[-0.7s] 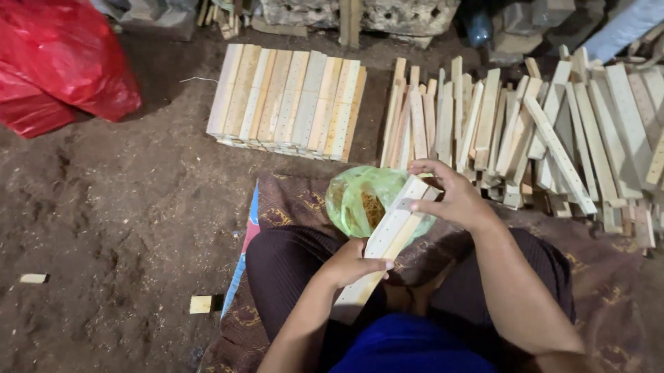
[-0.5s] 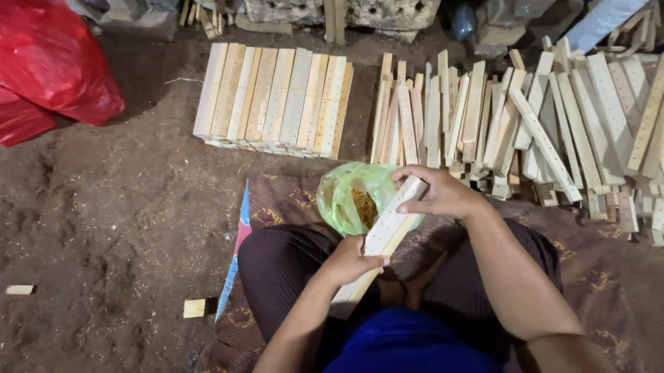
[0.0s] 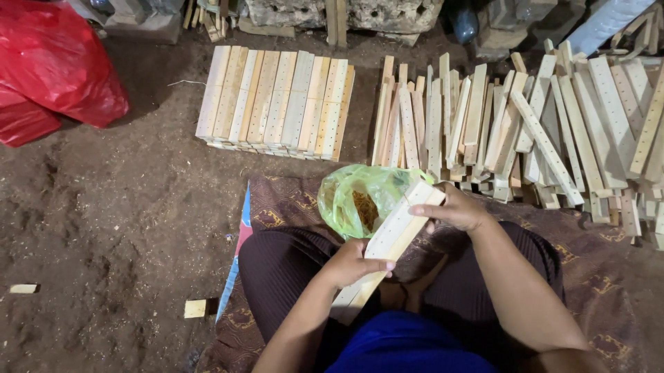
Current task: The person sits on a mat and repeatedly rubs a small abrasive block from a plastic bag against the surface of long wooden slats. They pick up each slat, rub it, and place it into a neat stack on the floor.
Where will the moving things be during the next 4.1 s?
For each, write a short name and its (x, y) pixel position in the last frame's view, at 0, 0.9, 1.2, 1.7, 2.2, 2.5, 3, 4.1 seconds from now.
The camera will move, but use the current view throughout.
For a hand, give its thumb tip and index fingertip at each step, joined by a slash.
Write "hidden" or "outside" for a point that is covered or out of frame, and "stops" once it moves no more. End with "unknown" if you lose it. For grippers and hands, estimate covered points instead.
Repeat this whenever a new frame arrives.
bundle of wooden slats: (388, 247) (381, 220) (379, 225) (371, 231) (397, 207) (400, 218) (378, 204) (383, 201)
left hand: (385, 266)/(381, 258) (394, 236)/(384, 227) (382, 253)/(375, 238) (378, 253)/(371, 244) (383, 273)/(377, 265) (386, 284)/(379, 277) (378, 268)/(371, 262) (382, 261)/(379, 254)
right hand: (415, 213)/(414, 202) (405, 162)/(416, 141) (398, 168)/(397, 145) (376, 174)/(374, 159) (413, 163)/(396, 168) (441, 136)/(416, 143) (376, 189)/(365, 195) (382, 190)/(371, 198)

